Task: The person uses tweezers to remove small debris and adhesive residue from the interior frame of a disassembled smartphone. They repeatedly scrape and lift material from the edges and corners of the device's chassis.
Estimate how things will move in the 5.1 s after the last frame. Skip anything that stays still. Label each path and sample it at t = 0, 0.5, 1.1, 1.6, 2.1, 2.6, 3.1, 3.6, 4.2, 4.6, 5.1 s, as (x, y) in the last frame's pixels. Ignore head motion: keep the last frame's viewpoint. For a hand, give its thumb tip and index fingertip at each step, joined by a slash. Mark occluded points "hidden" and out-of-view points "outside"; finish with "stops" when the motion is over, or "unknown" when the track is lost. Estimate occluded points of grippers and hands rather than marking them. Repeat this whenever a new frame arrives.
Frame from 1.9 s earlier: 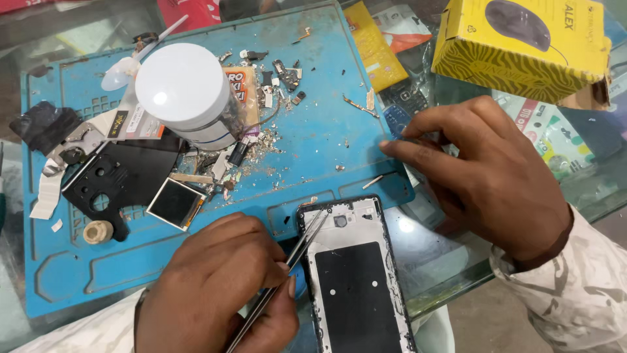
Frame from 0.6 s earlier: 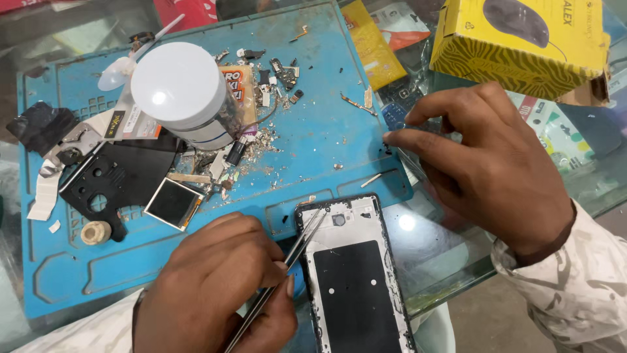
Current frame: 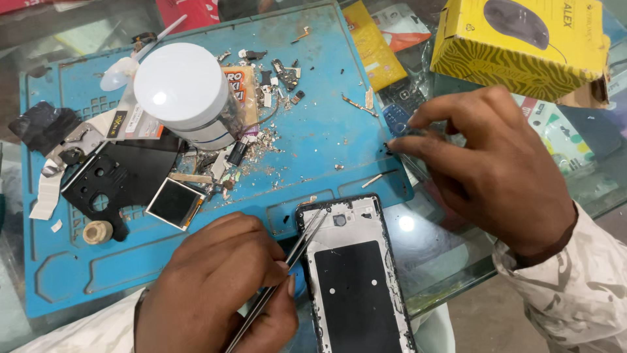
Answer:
metal tweezers: (272, 287) (272, 286) (272, 287) (273, 286) (273, 286) (274, 286) (274, 286) (272, 288) (264, 292) (242, 301) (256, 307)
left hand: (285, 290)/(274, 281) (285, 290)/(272, 281) (285, 289)/(270, 282) (284, 292)/(270, 281) (285, 290)/(272, 281) (285, 290)/(272, 281) (286, 289)/(271, 282) (283, 291)/(273, 280) (284, 298)/(267, 284) (270, 299)/(248, 284) (279, 291)/(262, 286)
right hand: (433, 164)/(401, 147) (433, 175)/(397, 154) (440, 201)/(386, 161) (433, 170)/(409, 147) (432, 168)/(412, 150) (413, 160)/(395, 141) (395, 152)/(393, 137) (400, 152)/(396, 134) (372, 308)/(362, 257) (367, 321)/(346, 260) (370, 320)/(345, 262)

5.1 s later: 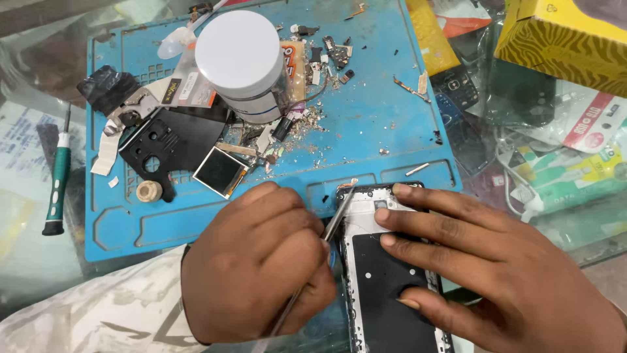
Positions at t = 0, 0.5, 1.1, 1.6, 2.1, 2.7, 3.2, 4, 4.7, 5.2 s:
metal tweezers: (305, 275) (309, 274) (311, 270) (305, 272) (314, 273) (306, 276) (296, 276) (294, 261) (276, 248) (280, 236)
left hand: (325, 263)/(313, 254) (339, 256)/(329, 232) (336, 237)/(322, 227) (337, 226)/(327, 222) (332, 241)/(324, 228) (334, 239)/(318, 231) (334, 229)/(308, 227) (344, 226)/(322, 214) (320, 205)/(302, 197) (326, 201)/(312, 187)
right hand: (411, 303)/(389, 243) (388, 305)/(390, 252) (391, 305)/(390, 252) (387, 307)/(384, 246) (384, 306)/(384, 246) (386, 305)/(386, 246) (386, 303)/(384, 247) (376, 191)/(362, 159) (397, 161)/(364, 132) (435, 161)/(427, 139)

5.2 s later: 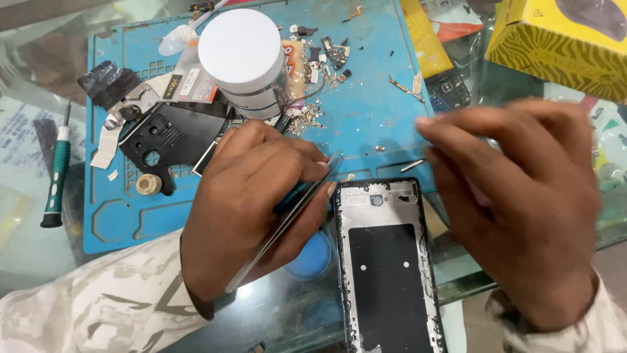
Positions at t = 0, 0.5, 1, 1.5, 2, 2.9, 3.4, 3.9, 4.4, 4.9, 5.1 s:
metal tweezers: (284, 223) (287, 212) (288, 214) (377, 171) (382, 177) (383, 162) (388, 210) (392, 217) (395, 208) stops
left hand: (329, 190)/(316, 175) (331, 185)/(316, 174) (344, 187)/(330, 174) (414, 167)/(413, 148) (418, 173)/(424, 148) (402, 166)/(422, 144) (406, 197)/(416, 173) (415, 197)/(421, 169) (416, 194)/(422, 164) (415, 185)/(428, 151) (408, 195)/(410, 171)
right hand: (434, 154)/(428, 131) (472, 201)/(473, 178) (439, 234)/(438, 212) (422, 250)/(422, 215) (421, 245)/(424, 213) stops

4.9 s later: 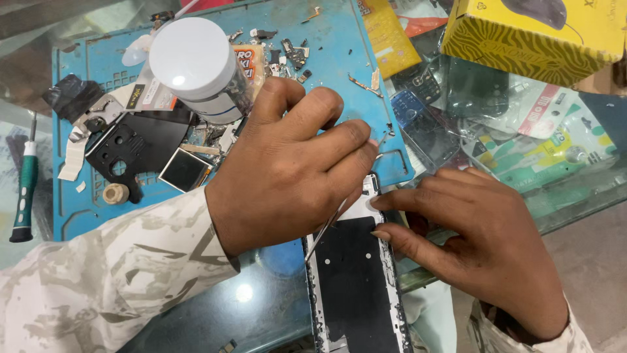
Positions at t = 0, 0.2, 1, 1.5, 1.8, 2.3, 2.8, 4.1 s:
metal tweezers: (344, 201) (346, 204) (341, 196) (347, 193) (349, 202) (339, 219) (213, 220) (235, 267)
left hand: (361, 181)/(367, 146) (356, 192)/(355, 167) (349, 177)/(354, 148) (360, 166)/(366, 139) (349, 180)/(350, 158) (363, 190)/(374, 150) (281, 218)/(295, 179) (277, 233)/(270, 217)
right hand: (379, 236)/(380, 207) (380, 238)/(383, 207) (379, 238)/(380, 206) (379, 237)/(379, 207) (379, 238)/(381, 205) (380, 242)/(382, 208) (382, 240)/(378, 205) (377, 286)/(359, 211)

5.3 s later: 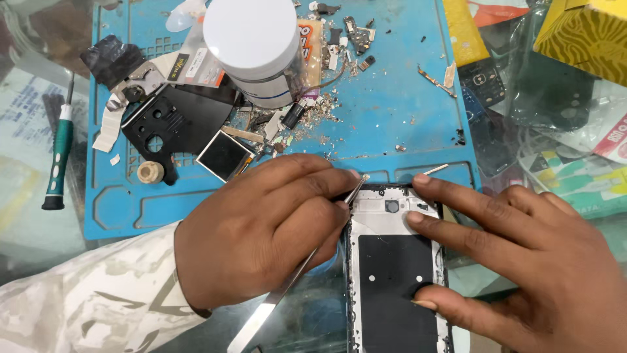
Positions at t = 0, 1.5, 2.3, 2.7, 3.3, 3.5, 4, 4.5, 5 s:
metal tweezers: (301, 265) (282, 249) (260, 233) (261, 227) (273, 241) (278, 243) (264, 236) (258, 237) (281, 255)
left hand: (347, 222)/(336, 205) (333, 220)/(331, 202) (325, 223)/(344, 203) (331, 216)/(315, 203) (335, 222)/(307, 216) (347, 226)/(314, 216) (346, 221)/(323, 208) (343, 214)/(313, 209) (338, 239)/(326, 218)

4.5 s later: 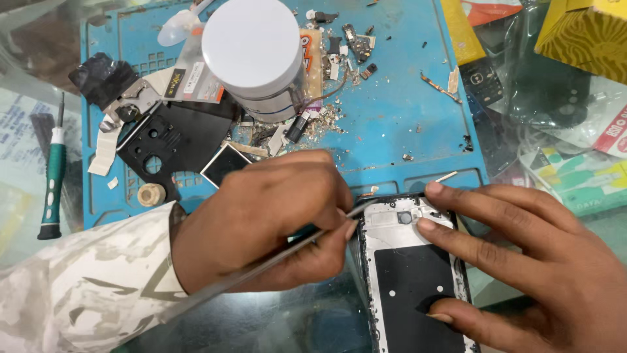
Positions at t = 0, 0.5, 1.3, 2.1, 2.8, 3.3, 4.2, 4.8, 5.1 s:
metal tweezers: (270, 261) (295, 277) (306, 285) (293, 276) (292, 271) (319, 283) (294, 269) (300, 283) (290, 264)
left hand: (356, 231)/(326, 227) (352, 256)/(339, 235) (346, 256)/(363, 234) (361, 240)/(343, 232) (364, 236)/(339, 229) (361, 244)/(348, 227) (358, 237)/(361, 225) (352, 258)/(372, 220) (353, 239)/(362, 212)

